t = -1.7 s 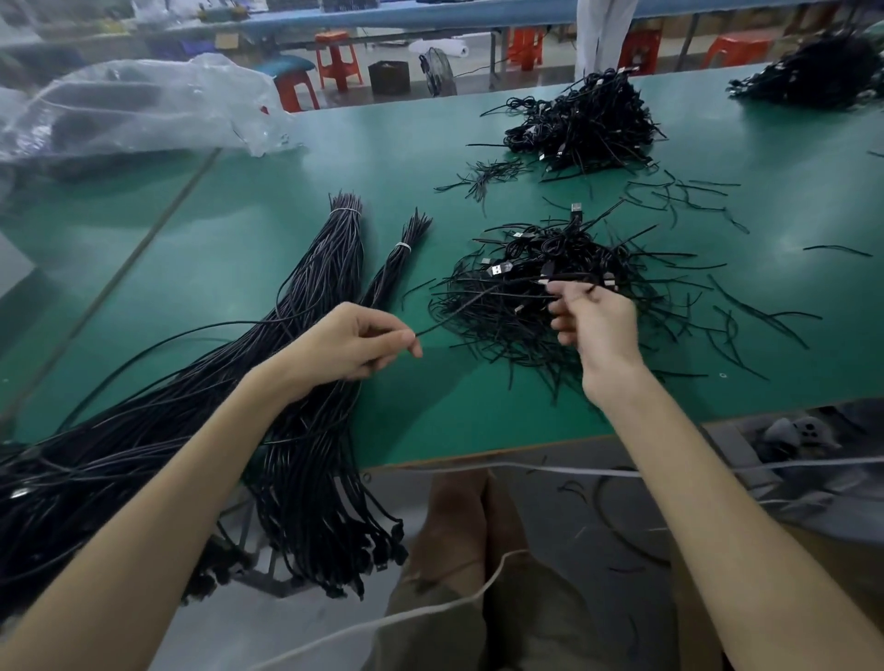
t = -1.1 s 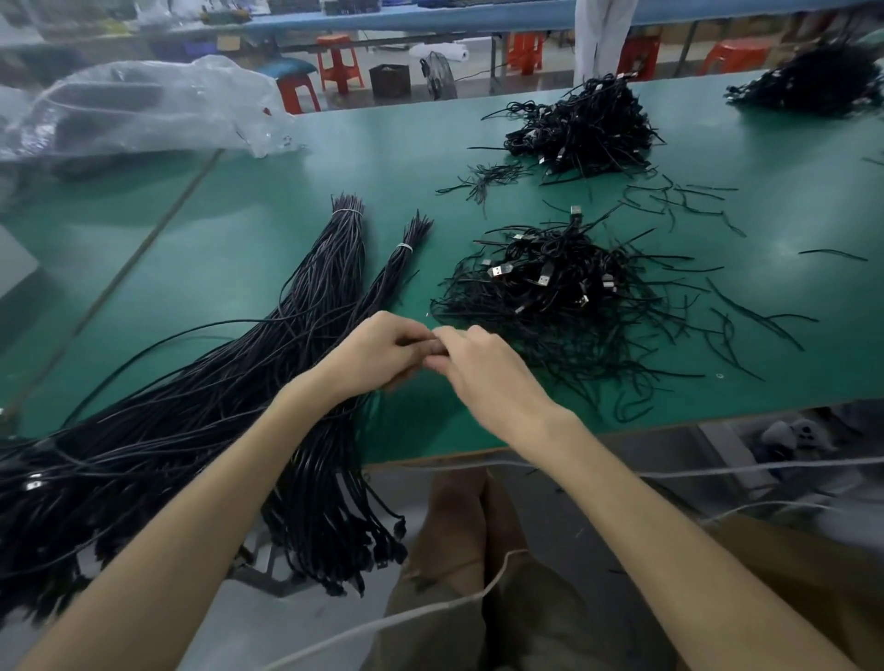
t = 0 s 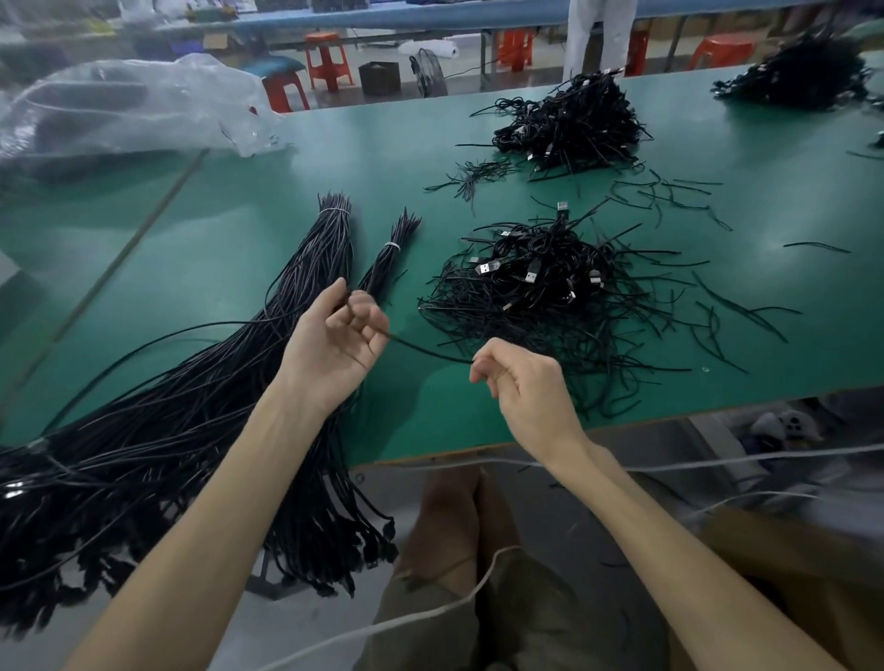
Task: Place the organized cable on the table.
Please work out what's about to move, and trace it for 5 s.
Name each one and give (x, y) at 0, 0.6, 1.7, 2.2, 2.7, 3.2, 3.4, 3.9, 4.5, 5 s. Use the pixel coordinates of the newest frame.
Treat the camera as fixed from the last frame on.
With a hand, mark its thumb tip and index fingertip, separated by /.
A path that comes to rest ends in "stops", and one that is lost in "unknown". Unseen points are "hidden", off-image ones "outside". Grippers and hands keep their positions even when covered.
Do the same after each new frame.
black USB cable: (425, 351) (416, 361) (415, 334) (429, 362) (413, 312) (433, 343) (419, 316) (394, 312) (403, 323) (426, 308)
left hand: (353, 283)/(357, 299) (333, 266)/(383, 272) (423, 292)/(467, 288) (464, 359)/(442, 419) (391, 264)/(459, 264) (466, 337)/(456, 396) (443, 302)/(473, 304) (392, 267)/(420, 283) (426, 320)/(455, 328) (420, 327)/(434, 323)
right hand: (486, 363)/(479, 380) (476, 355)/(475, 388) (434, 324)/(448, 372) (446, 307)/(495, 351) (429, 312)/(463, 373) (466, 266)/(490, 336) (448, 267)/(469, 339) (418, 318)/(440, 366) (416, 362)/(410, 328) (422, 340)/(424, 307)

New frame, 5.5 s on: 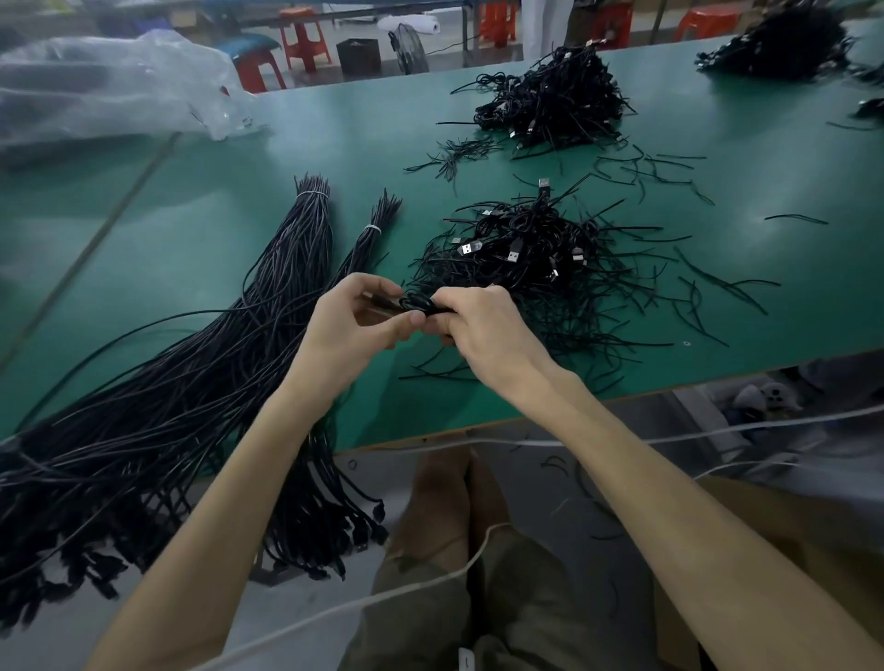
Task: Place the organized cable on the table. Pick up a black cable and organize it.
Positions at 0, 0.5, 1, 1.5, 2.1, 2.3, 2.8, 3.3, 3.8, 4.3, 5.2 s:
black USB cable: (413, 303) (424, 318) (389, 292) (395, 292) (404, 297) (406, 298) (406, 297) (416, 306) (398, 308) stops
black twist tie: hidden hidden (444, 372) (418, 309) (395, 296) (395, 297) (401, 317) (400, 319) (399, 321) (403, 322) hidden
left hand: (421, 316)/(401, 299) (424, 305)/(403, 339) (374, 292)/(382, 327) (379, 294)/(386, 330) (390, 298)/(389, 338) (391, 299)/(391, 340) (392, 295)/(388, 335) (403, 308)/(388, 342) (388, 307)/(383, 336) (387, 308)/(381, 338) (388, 309)/(373, 340)
right hand: (435, 318)/(438, 333) (435, 323)/(426, 310) (457, 363)/(465, 363) (429, 306)/(430, 312) (417, 312)/(416, 319) (415, 319)/(416, 326) (403, 317)/(428, 302) (396, 322)/(399, 303) (398, 326)/(408, 327) (411, 320)/(412, 327) (389, 328)/(405, 340)

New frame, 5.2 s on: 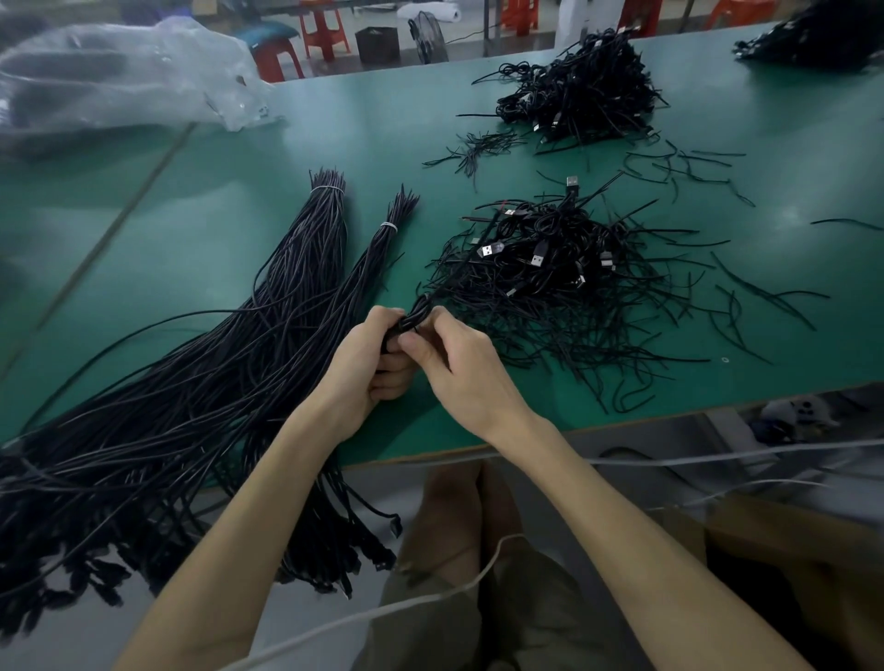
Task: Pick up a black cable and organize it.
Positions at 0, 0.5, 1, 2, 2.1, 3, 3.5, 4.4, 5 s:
black USB cable: (412, 318) (410, 319) (404, 333) (424, 295) (425, 298) (410, 319) (410, 349) (427, 345) (430, 357)
left hand: (402, 315)/(386, 348) (401, 316)/(391, 350) (399, 308)/(416, 316) (412, 269)/(420, 287) (413, 272)/(415, 284) (417, 277)/(411, 313) (441, 312)/(429, 353) (436, 311)/(438, 327) (439, 326)/(452, 315)
right hand: (403, 336)/(419, 348) (414, 329)/(421, 349) (425, 320)/(435, 345) (443, 287)/(441, 319) (444, 292)/(445, 322) (430, 300)/(437, 321) (435, 323)/(451, 341) (447, 324)/(447, 346) (456, 335)/(462, 347)

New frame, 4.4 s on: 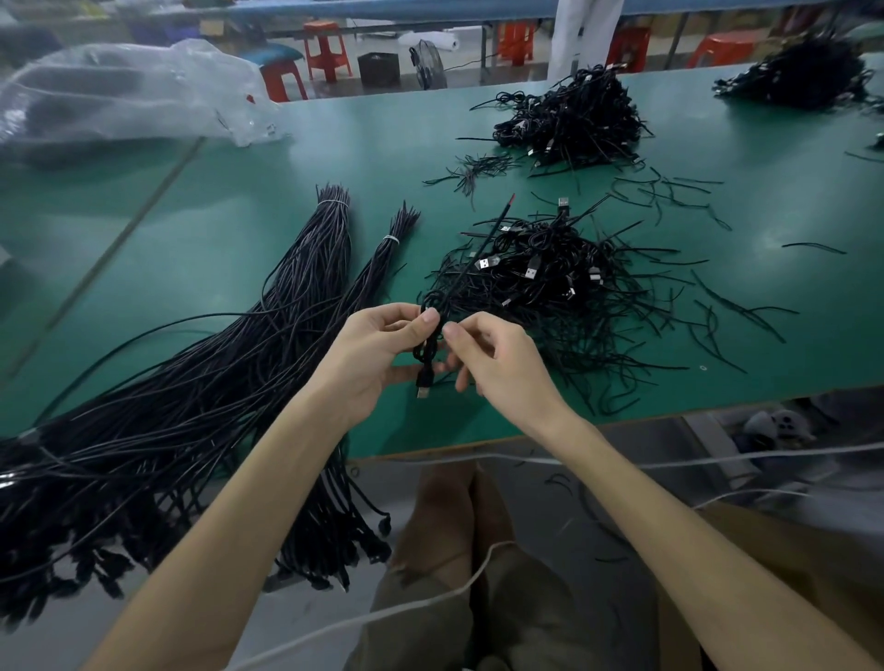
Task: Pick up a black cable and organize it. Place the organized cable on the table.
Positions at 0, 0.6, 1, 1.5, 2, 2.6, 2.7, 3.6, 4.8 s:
black USB cable: (428, 346) (430, 357) (436, 334) (548, 229) hidden hidden hidden hidden hidden
black USB cable: hidden hidden hidden hidden (408, 299) (396, 364) (392, 372) (470, 281) (437, 301)
thin bundle of straight black cables: (320, 353) (320, 353) (320, 353) (320, 353) (320, 441) (334, 395) (334, 394) (327, 371) (327, 371)
left hand: (438, 314)/(438, 330) (439, 329)/(451, 319) (429, 328)/(453, 329) (354, 328)/(328, 317) (421, 339)/(412, 344) (398, 317)/(398, 273) (395, 311)/(401, 269) (377, 275)/(397, 306) (381, 292)/(408, 284)
right hand: (447, 326)/(447, 347) (455, 336)/(461, 347) (462, 320)/(470, 336) (560, 211)/(568, 213) (446, 344)/(415, 289) (426, 366)/(397, 360) (423, 374)/(386, 367) (609, 266)/(587, 249) (486, 324)/(467, 339)

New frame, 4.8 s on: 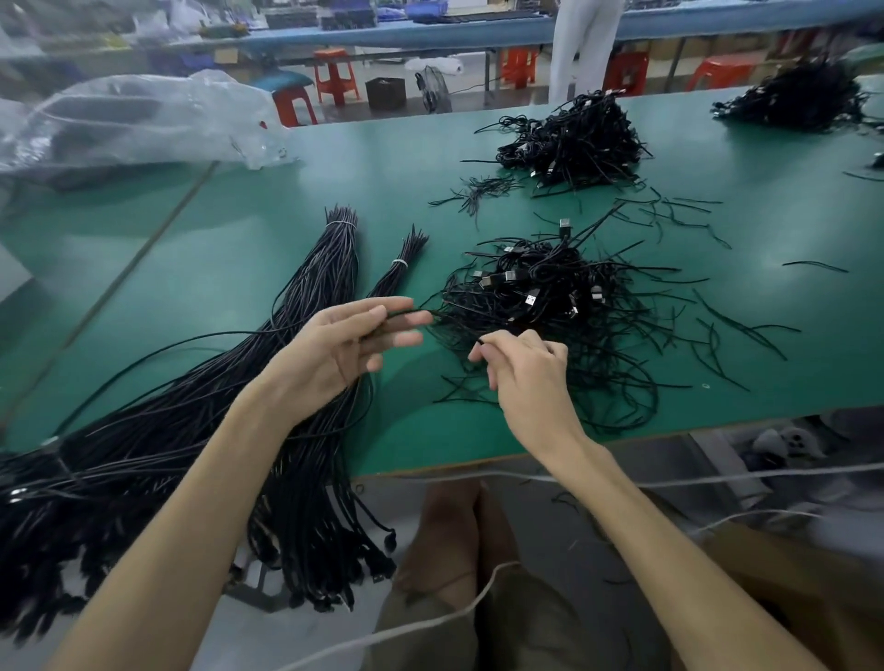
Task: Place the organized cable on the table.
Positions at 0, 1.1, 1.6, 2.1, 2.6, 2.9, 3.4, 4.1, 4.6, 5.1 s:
black USB cable: (442, 321) (442, 320) (420, 338) (413, 315) (463, 361) (436, 342) (413, 327) (439, 345) (441, 356) (439, 366)
left hand: (387, 313)/(413, 305) (452, 326)/(470, 334) (423, 287)/(421, 352) (394, 283)/(452, 285) (478, 372)/(455, 419) (437, 307)/(475, 312) (401, 284)/(423, 313) (430, 351)/(446, 359) (432, 355)/(436, 353) (441, 372)/(417, 356)
right hand: (490, 343)/(471, 359) (455, 287)/(487, 350) (444, 338)/(489, 382) (428, 329)/(469, 382) (464, 300)/(496, 348) (452, 310)/(469, 373) (419, 344)/(448, 356) (428, 373)/(431, 335) (415, 385)/(433, 357) (435, 398)/(464, 398)

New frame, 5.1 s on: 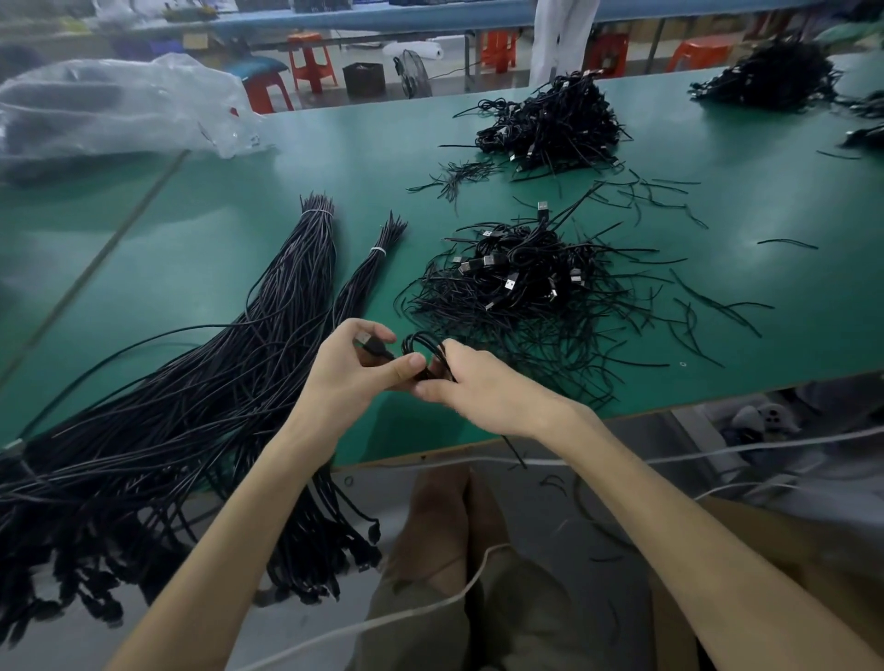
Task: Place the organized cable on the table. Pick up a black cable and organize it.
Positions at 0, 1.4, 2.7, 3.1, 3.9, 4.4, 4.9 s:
black USB cable: (418, 353) (384, 328) (390, 332) (390, 336) (386, 331) (385, 340) (384, 339)
black twist tie: hidden hidden (424, 334) (393, 349) (378, 355) (371, 362) (383, 350)
left hand: (420, 359)/(396, 343) (369, 325)/(369, 365) (373, 331)/(378, 372) (373, 334)/(379, 373) (364, 325)/(361, 369) (367, 334)/(390, 370) (368, 329)/(375, 376)
right hand: (415, 386)/(445, 384) (451, 351)/(465, 303) (431, 339)/(441, 349) (402, 346)/(411, 354) (375, 357)/(403, 331) (369, 369)/(382, 343) (388, 354)/(395, 361)

